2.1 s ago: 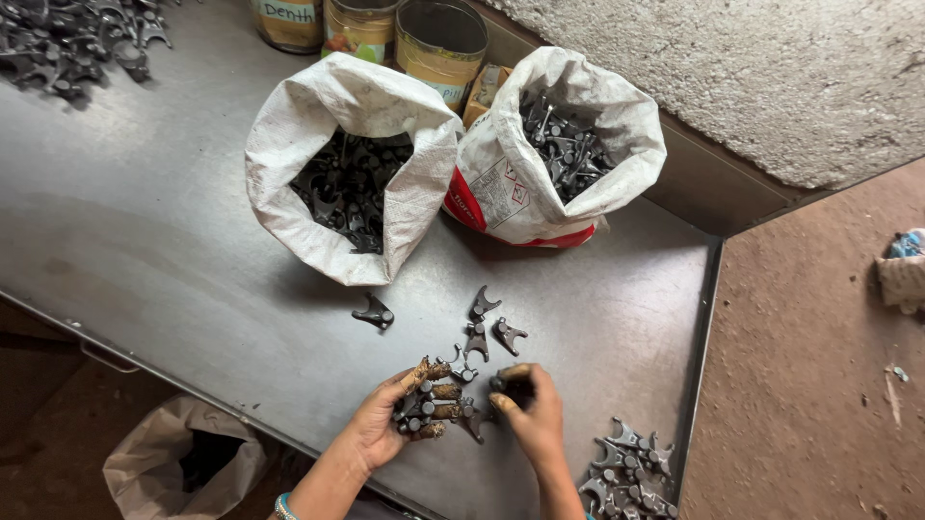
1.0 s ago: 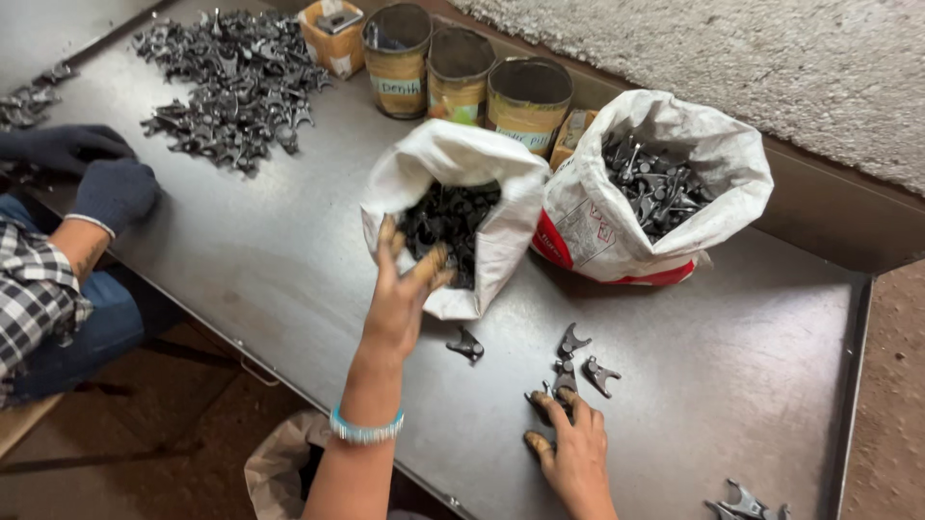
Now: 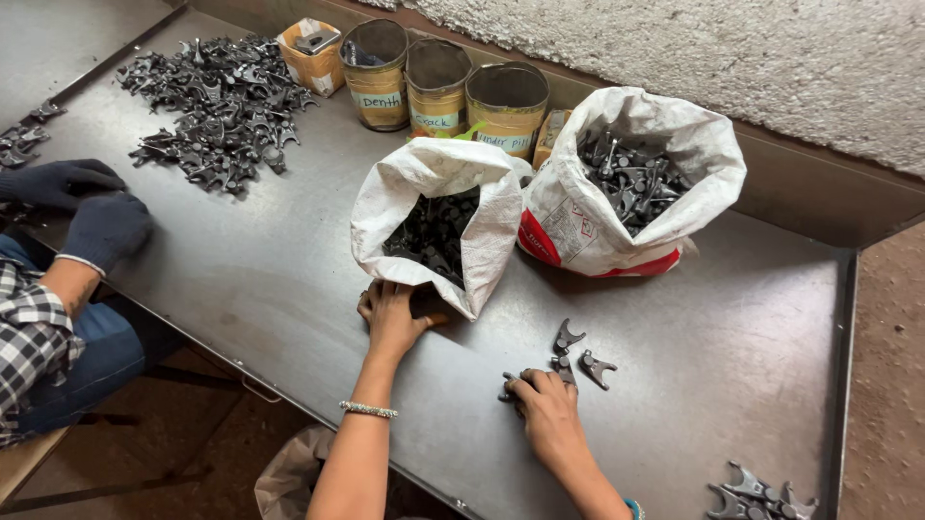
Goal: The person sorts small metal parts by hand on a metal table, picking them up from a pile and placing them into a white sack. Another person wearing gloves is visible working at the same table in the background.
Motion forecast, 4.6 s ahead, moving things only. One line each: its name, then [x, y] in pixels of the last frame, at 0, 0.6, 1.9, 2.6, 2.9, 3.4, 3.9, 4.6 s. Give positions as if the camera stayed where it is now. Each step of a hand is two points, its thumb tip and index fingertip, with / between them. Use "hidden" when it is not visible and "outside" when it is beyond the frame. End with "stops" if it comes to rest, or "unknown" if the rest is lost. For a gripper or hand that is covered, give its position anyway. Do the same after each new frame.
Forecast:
handful of metal forks: hidden hidden [541, 430] [511, 419] [526, 430] [553, 467] [540, 453] [564, 451]
left hand: [455, 307]/[429, 263] [554, 383]/[551, 362] [570, 442]/[542, 386] [508, 385]/[520, 386] [521, 397]/[535, 398] [549, 424]/[567, 433] [545, 423]/[552, 405] [554, 403]/[576, 418]
right hand: [516, 401]/[504, 382] [588, 431]/[605, 408] [672, 448]/[664, 444] [569, 473]/[578, 444] [591, 478]/[611, 449] [595, 431]/[600, 408] [614, 448]/[630, 430] [610, 415]/[603, 409]

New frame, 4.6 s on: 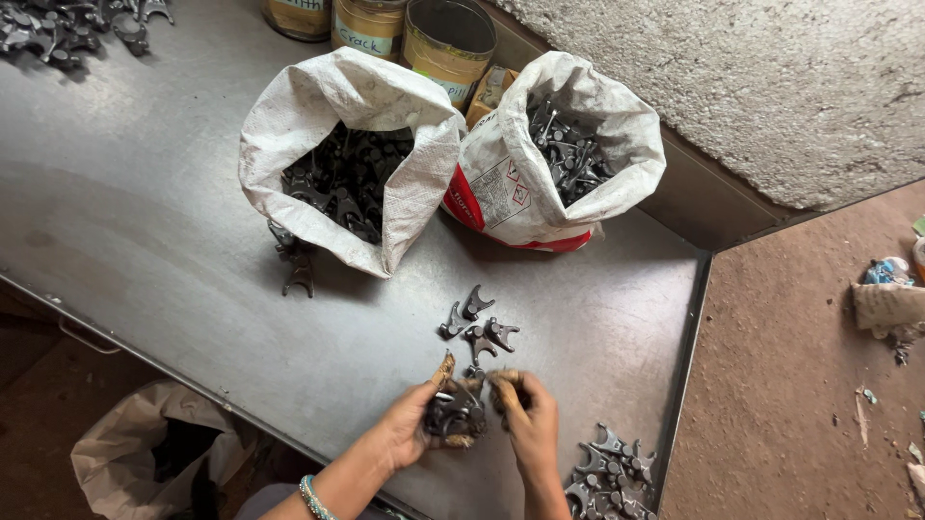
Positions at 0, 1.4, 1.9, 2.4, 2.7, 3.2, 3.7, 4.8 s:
handful of metal forks: [454, 412] [366, 225] hidden hidden hidden hidden hidden hidden
handful of metal forks: hidden hidden [408, 346] [454, 422] [446, 407] [448, 414] [451, 422] [437, 410]
small metal fork: [476, 303] [476, 303] [476, 303] [476, 303] [476, 303] [476, 309] [485, 358] [486, 387]
small metal fork: [451, 322] [451, 322] [451, 322] [451, 322] [451, 322] [462, 326] [460, 370] hidden
small metal fork: [500, 334] [487, 330] [487, 362] [487, 362] [487, 362] [490, 375] [495, 409] hidden
left hand: [450, 366]/[468, 381] [338, 202]/[364, 190] [438, 346]/[430, 330] [463, 393]/[462, 391] [440, 362]/[457, 375] [471, 339]/[478, 307] [480, 391]/[475, 403] [454, 381]/[461, 370]
right hand: [499, 380]/[494, 373] [457, 356]/[471, 324] [497, 403]/[516, 380] [500, 412]/[500, 390] [472, 417]/[478, 396] [490, 388]/[506, 354] [510, 409]/[513, 382] [497, 402]/[508, 392]

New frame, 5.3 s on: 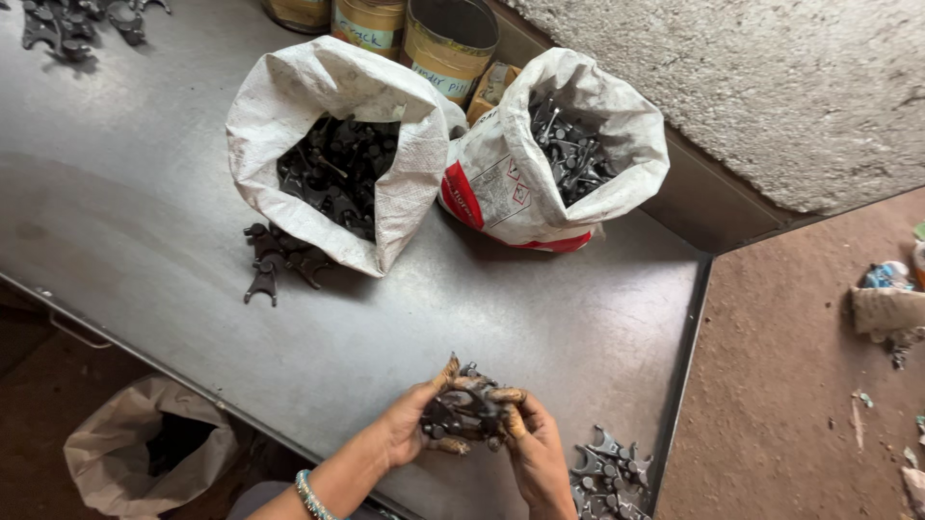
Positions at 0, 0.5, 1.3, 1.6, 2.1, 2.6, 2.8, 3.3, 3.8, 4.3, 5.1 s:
plain white sack of metal parts: [340, 156] [340, 156] [340, 156] [340, 156] [340, 156] [340, 156] [340, 156] [340, 156] [340, 156] [340, 156] [360, 171]
handful of metal forks: [460, 409] [414, 385] [443, 418] [379, 315] hidden hidden hidden hidden hidden hidden hidden
small heap of metal forks: [285, 257] [285, 257] [285, 257] [285, 257] [285, 257] [292, 259] [290, 269] [368, 323] [465, 359] stops
left hand: [451, 367]/[477, 381] [430, 363]/[440, 360] [456, 387]/[464, 394] [371, 278]/[380, 281] [245, 224]/[230, 195] [278, 282]/[274, 183] [295, 293]/[298, 208] [365, 363]/[382, 279] [282, 272]/[219, 206] [381, 376]/[392, 290] [432, 202]/[414, 172]
right hand: [505, 405]/[496, 393] [470, 396]/[484, 369] [508, 386]/[504, 375] [454, 377]/[458, 360] [320, 297]/[324, 281] [357, 259]/[352, 227] [325, 304]/[323, 257] [381, 344]/[385, 287] [393, 434]/[384, 408] [400, 425]/[397, 404] [443, 429]/[449, 400]

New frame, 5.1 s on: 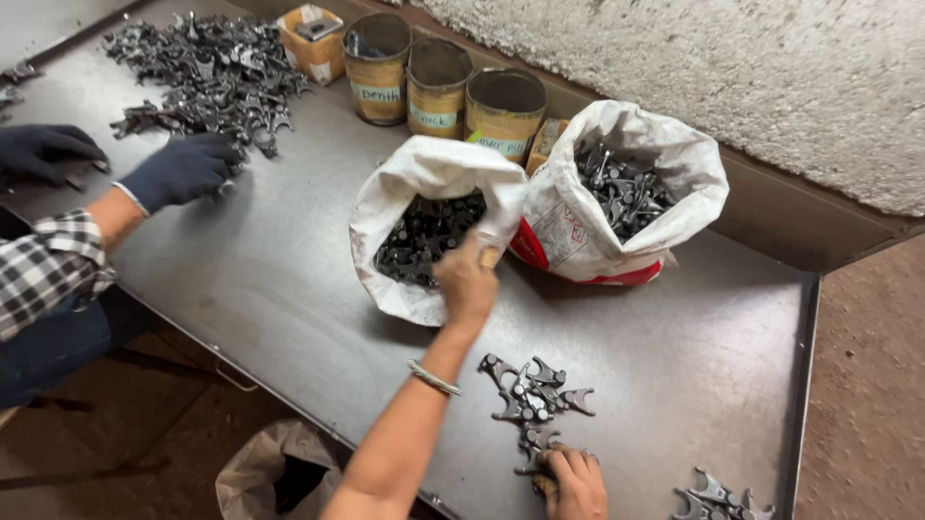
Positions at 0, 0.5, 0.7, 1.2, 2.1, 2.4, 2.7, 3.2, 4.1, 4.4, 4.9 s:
handful of metal forks: hidden hidden hidden [531, 462] [446, 418] [469, 408] [501, 420] [497, 445] [521, 468] [485, 459] [515, 487]
left hand: [503, 249]/[484, 225] [445, 204]/[443, 171] [453, 207]/[450, 176] [543, 452]/[552, 432] [483, 421]/[459, 384] [497, 413]/[475, 378] [532, 426]/[507, 386] [505, 395]/[528, 398] [523, 420]/[552, 424] [513, 440]/[523, 430] [549, 489]/[555, 465]
right hand: [533, 472]/[537, 442] [529, 463]/[536, 437] [536, 464]/[549, 441] [564, 479]/[579, 459] [537, 465]/[542, 434] [585, 460]/[595, 430] [614, 465]/[614, 433] [595, 495]/[592, 462] [573, 445]/[577, 425] [554, 466]/[573, 453] [632, 466]/[620, 463]

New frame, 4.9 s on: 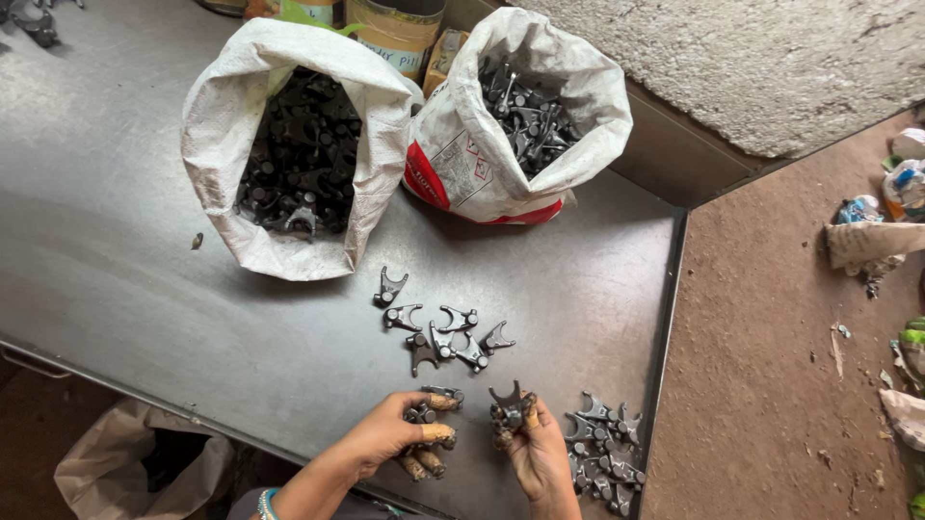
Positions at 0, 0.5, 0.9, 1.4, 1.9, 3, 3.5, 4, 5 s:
handful of metal forks: [419, 430] [431, 419] [402, 407] [414, 411] [434, 415] [392, 349] hidden hidden hidden
small metal fork: [496, 339] [496, 339] [496, 339] [496, 339] [486, 345] [497, 390] [477, 387] [512, 397] [528, 427]
left hand: [453, 429]/[457, 403] [438, 365]/[468, 374] [409, 364]/[427, 352] [423, 370]/[441, 361] [433, 363]/[462, 370] [381, 309]/[408, 296] [341, 146]/[319, 109] [293, 292]/[210, 242] [228, 277]/[220, 219]
right hand: [528, 394]/[517, 392] [479, 377]/[485, 360] [490, 412]/[505, 384] [525, 386]/[516, 372] [496, 361]/[485, 330] [515, 388]/[516, 356] [496, 392]/[498, 361] [523, 383]/[515, 358] [509, 424]/[508, 406]

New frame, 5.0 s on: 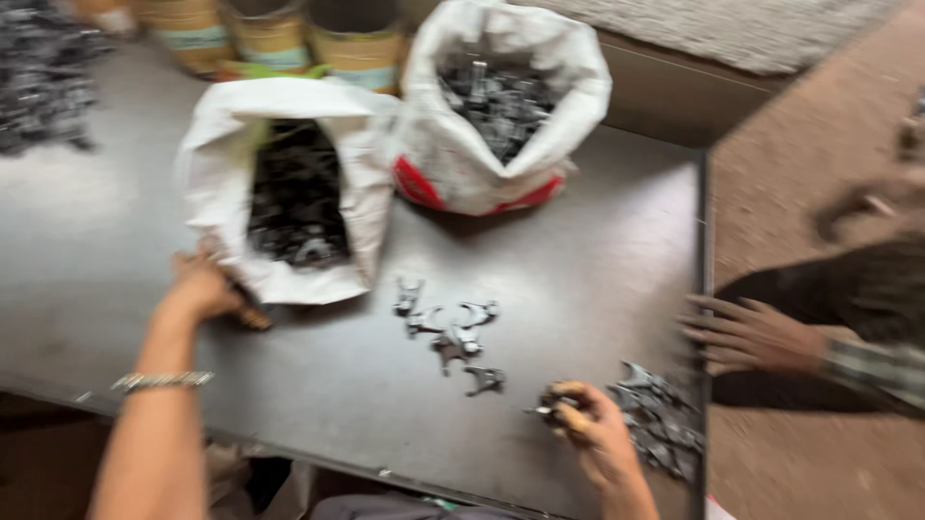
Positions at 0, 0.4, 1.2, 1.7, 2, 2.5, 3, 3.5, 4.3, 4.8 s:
plain white sack of metal parts: [289, 191] [289, 191] [289, 191] [289, 191] [289, 191] [289, 191] [289, 191] [318, 208] [437, 258] [550, 185]
small metal fork: [551, 409] [567, 446] [650, 476] hidden hidden hidden hidden hidden hidden hidden
left hand: [271, 314]/[255, 263] [332, 359]/[306, 290] [395, 360]/[368, 270] [397, 380]/[379, 263] [426, 378]/[408, 276] [274, 275]/[226, 259] [301, 274]/[288, 237] [309, 238]/[229, 223] [373, 256]/[371, 242] [487, 144]/[479, 147]
right hand: [560, 405]/[557, 388] [569, 453]/[571, 436] [639, 458]/[656, 462] [723, 464]/[729, 471] [567, 382]/[571, 360] [477, 310]/[487, 288] [412, 292]/[421, 268] [333, 193]/[384, 155] [530, 245]/[526, 225] [631, 184]/[637, 169]

